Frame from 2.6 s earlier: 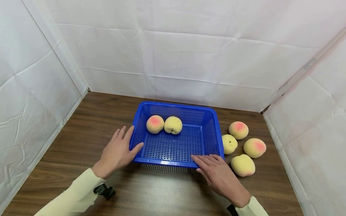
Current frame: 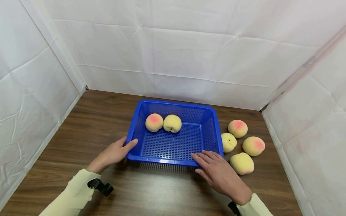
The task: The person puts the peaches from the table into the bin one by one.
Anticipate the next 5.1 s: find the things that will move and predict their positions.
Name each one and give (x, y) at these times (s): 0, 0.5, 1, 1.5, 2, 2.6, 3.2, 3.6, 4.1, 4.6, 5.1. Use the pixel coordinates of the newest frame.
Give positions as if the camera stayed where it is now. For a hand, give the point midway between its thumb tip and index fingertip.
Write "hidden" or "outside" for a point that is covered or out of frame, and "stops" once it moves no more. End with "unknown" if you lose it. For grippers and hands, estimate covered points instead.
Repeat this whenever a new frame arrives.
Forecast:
right hand: (194, 161) (195, 162) (202, 158) (219, 150) (240, 150) (251, 150) (239, 154) (234, 155) (234, 159) stops

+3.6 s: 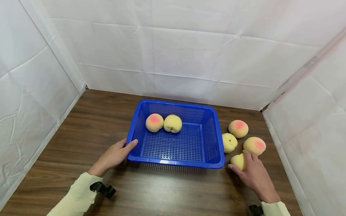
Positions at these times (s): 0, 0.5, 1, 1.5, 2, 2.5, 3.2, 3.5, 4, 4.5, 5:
yellow peach: (241, 163) (239, 163) (239, 163) (239, 162) (242, 162) (245, 162) (245, 159) (244, 157) (240, 151) (235, 147) (229, 139)
right hand: (235, 156) (234, 159) (235, 160) (235, 159) (238, 158) (241, 158) (241, 155) (240, 153) (237, 146) (231, 142) (226, 136)

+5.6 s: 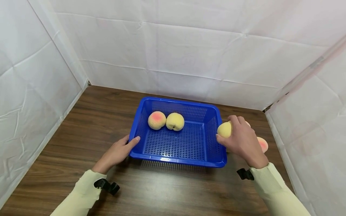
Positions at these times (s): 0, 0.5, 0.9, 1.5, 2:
yellow peach: (227, 131) (221, 123) (219, 119) (215, 110) (213, 101)
right hand: (223, 127) (218, 120) (216, 117) (212, 109) (210, 100)

